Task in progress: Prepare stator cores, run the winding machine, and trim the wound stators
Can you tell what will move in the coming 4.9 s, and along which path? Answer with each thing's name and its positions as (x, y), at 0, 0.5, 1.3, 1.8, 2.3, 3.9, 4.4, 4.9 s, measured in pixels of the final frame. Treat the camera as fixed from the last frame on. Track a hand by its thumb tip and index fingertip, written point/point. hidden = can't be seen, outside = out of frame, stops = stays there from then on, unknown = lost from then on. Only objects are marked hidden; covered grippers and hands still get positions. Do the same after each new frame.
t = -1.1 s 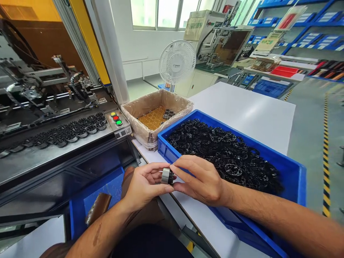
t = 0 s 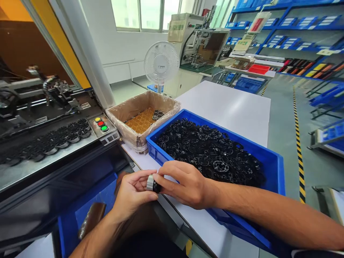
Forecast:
silver stator core: (150, 183) (151, 172) (147, 183) (150, 184) (150, 186) (148, 186) outside outside
black plastic end cap: (156, 186) (154, 175) (143, 182) (145, 185) (145, 187) hidden hidden hidden
left hand: (160, 198)/(157, 172) (151, 176)/(157, 163) (156, 198)/(156, 169) (161, 199)/(155, 172) (162, 206)/(157, 175) (158, 197)/(164, 173) outside/(1, 170) (10, 155)/(10, 146)
right hand: (160, 191)/(156, 178) (173, 140)/(163, 137) (163, 177)/(150, 178) (161, 186)/(152, 177) (163, 188)/(153, 185) (157, 186)/(152, 170) unknown

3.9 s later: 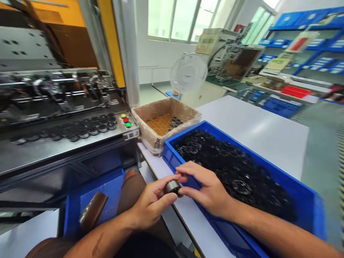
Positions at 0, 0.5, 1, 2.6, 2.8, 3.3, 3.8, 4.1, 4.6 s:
silver stator core: (172, 187) (44, 149) (52, 138) hidden hidden hidden hidden hidden hidden
silver stator core: hidden hidden hidden (153, 142) (152, 165) (174, 189) (174, 187) (173, 186) (174, 190)
black plastic end cap: hidden hidden hidden hidden (182, 161) (179, 191) (179, 189) (179, 187) (179, 192)
left hand: (182, 200)/(187, 179) (51, 146)/(53, 141) (62, 130)/(63, 124) (159, 148)/(159, 135) (160, 180)/(159, 157) (183, 210)/(181, 179) (182, 207)/(180, 176) (182, 204)/(180, 175) (182, 211)/(181, 178)

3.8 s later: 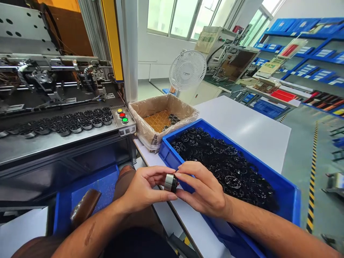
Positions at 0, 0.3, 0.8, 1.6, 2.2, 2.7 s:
silver stator core: (169, 182) (169, 181) (169, 185) (155, 172) (171, 182) (168, 182)
black plastic end cap: (175, 184) (174, 183) (174, 188) (150, 174) (166, 182) (163, 182)
left hand: (177, 202)/(175, 172) (178, 199)/(175, 171) (177, 205)/(176, 174) (164, 179)/(163, 159) (181, 198)/(178, 171) (179, 201)/(176, 172)
right hand: (177, 188)/(175, 178) (177, 187)/(174, 177) (175, 194)/(173, 182) (199, 147)/(197, 147) (180, 185)/(177, 187) (181, 190)/(177, 182)

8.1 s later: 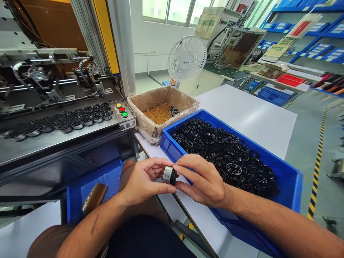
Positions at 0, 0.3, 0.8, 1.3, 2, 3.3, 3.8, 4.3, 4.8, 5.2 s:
silver stator core: (168, 174) (168, 174) (167, 176) (153, 166) outside hidden hidden hidden outside (43, 130)
black plastic end cap: (174, 176) (174, 177) (175, 180) (150, 167) outside hidden hidden hidden hidden hidden
left hand: (178, 195)/(173, 166) (177, 196)/(173, 166) (177, 192)/(173, 166) (161, 170)/(159, 156) outside/(16, 202) unknown
right hand: (177, 180)/(174, 171) (177, 181)/(175, 171) (176, 188)/(172, 173) (201, 140)/(198, 138) outside unknown

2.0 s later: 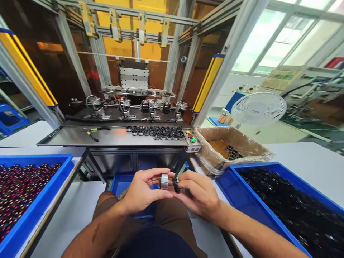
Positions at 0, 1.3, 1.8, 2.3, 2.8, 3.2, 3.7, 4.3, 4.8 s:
silver stator core: (164, 181) (114, 87) (120, 68) (120, 79) (142, 119) (149, 134) hidden hidden hidden
black plastic end cap: (176, 185) (117, 84) (124, 65) (123, 80) hidden hidden hidden hidden hidden
green and black cutting pliers: (91, 132) (91, 132) (91, 132) (91, 132) (91, 132) (91, 132) (91, 132) (98, 134) (76, 108)
left hand: (174, 198)/(171, 172) (120, 90)/(122, 91) (126, 70)/(128, 75) (125, 82)/(128, 86) (121, 118)/(118, 116) (105, 133)/(104, 136) (92, 143)/(92, 146) (88, 154)/(87, 154) (107, 138)/(109, 138)
right hand: (174, 189)/(177, 190) (123, 89)/(116, 78) (127, 72)/(123, 57) (126, 81)/(122, 67) (142, 120)/(139, 118) (151, 135)/(146, 137) (104, 131)/(102, 124) (100, 137)/(96, 133) (75, 103)/(71, 106)

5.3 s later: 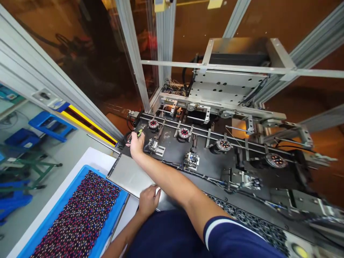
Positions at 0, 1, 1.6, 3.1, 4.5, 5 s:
green and black cutting pliers: (135, 152) (143, 133) (168, 146) (204, 186) (278, 213) (283, 183)

